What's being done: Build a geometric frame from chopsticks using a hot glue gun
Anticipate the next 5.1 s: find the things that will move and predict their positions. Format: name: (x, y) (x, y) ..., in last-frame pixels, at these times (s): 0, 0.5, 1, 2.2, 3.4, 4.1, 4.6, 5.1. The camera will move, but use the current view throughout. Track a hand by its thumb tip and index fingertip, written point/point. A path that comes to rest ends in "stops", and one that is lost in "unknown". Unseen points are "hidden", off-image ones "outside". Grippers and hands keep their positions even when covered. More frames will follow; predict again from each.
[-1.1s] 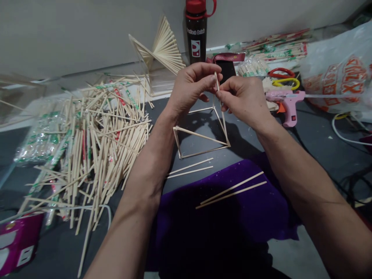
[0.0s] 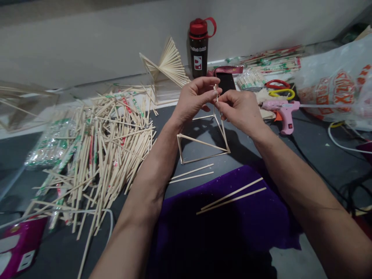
pink hot glue gun: (284, 110) (284, 110) hidden (261, 101) (256, 97) stops
right hand: (215, 103)/(217, 110) (269, 100)/(267, 105) unknown

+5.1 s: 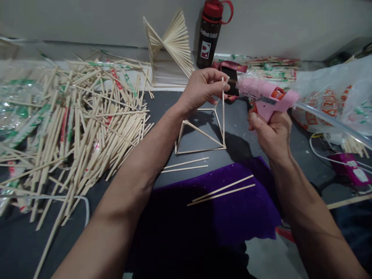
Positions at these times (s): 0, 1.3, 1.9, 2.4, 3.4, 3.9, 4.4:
pink hot glue gun: (268, 95) (276, 112) (277, 115) stops
left hand: (231, 85)/(226, 83) (232, 86)/(227, 83) (230, 86)/(225, 82) (229, 94)/(225, 82) (229, 87)/(222, 84) stops
right hand: (248, 113)/(250, 120) (276, 117)/(280, 125) (220, 112)/(220, 115) (221, 112)/(225, 118) (221, 113)/(221, 117) stops

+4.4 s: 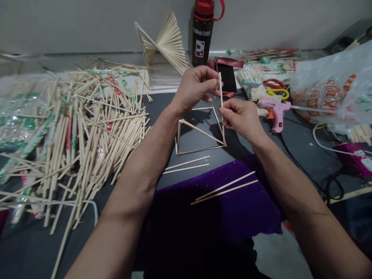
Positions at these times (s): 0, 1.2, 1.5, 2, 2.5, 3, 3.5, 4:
left hand: (225, 84)/(219, 82) (223, 73)/(224, 75) (220, 73)/(222, 77) (225, 70)/(224, 75) (225, 70)/(224, 77) (225, 71)/(224, 78) (224, 71)/(225, 77) (219, 70)/(225, 77)
right hand: (218, 111)/(219, 115) (219, 110)/(220, 116) (219, 111)/(218, 115) (227, 126)/(228, 129) (221, 142)/(222, 142) (222, 148)/(224, 145) (222, 151)/(224, 146) (219, 152)/(225, 148)

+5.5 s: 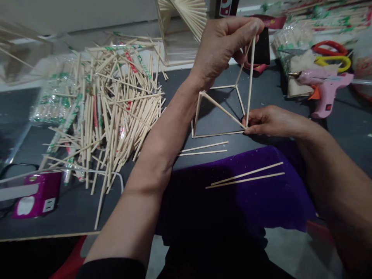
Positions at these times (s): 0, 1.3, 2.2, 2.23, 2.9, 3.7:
left hand: (259, 21)/(264, 35) (253, 22)/(258, 43) (263, 21)/(256, 36) (264, 20)/(257, 36) (258, 8)/(255, 28) (248, 27)/(241, 31)
right hand: (238, 136)/(245, 132) (243, 133)/(245, 130) (237, 137)/(245, 131) (237, 137)/(245, 131) (241, 135)/(243, 130) (242, 123)/(250, 122)

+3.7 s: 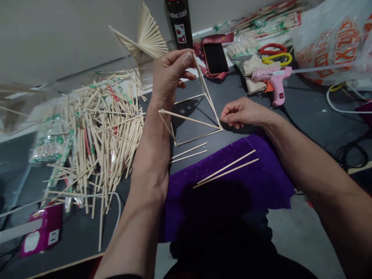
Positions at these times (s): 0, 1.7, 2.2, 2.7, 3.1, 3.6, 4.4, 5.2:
wooden chopstick: (226, 167) (235, 166) (235, 161) (170, 139) (183, 133) (197, 131) (209, 143) (62, 84)
wooden chopstick: (226, 173) (235, 173) (235, 164) (158, 142) (191, 135) (202, 136) (211, 145) (70, 95)
wooden chopstick strut: (208, 93) (207, 104) stops
left hand: (194, 52)/(192, 54) (217, 176)/(216, 175) (219, 174)/(216, 172) (184, 169)/(182, 169) (207, 174)/(198, 170) (215, 168)/(209, 168) (212, 162)/(209, 171) (132, 113)/(143, 127)
right hand: (216, 124)/(223, 122) outside/(230, 14) unknown

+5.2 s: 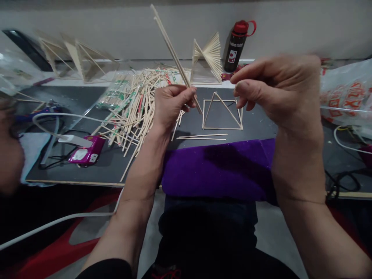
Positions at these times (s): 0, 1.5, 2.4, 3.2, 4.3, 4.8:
wooden chopstick: (176, 58) (224, 90) (223, 93) (245, 66) (232, 104) (199, 128)
wooden chopstick: (177, 64) (222, 95) (221, 96) (182, 64) (185, 131) (193, 131)
left hand: (201, 84)/(197, 98) (218, 106)/(219, 108) (219, 107)/(219, 109) (197, 78)/(193, 79) (191, 143)/(189, 145) (202, 145)/(198, 146)
right hand: (228, 87)/(231, 87) (218, 78)/(223, 83) (223, 81)/(223, 91) (273, 31)/(257, 44) (229, 62)/(232, 76) (188, 108)/(200, 118)

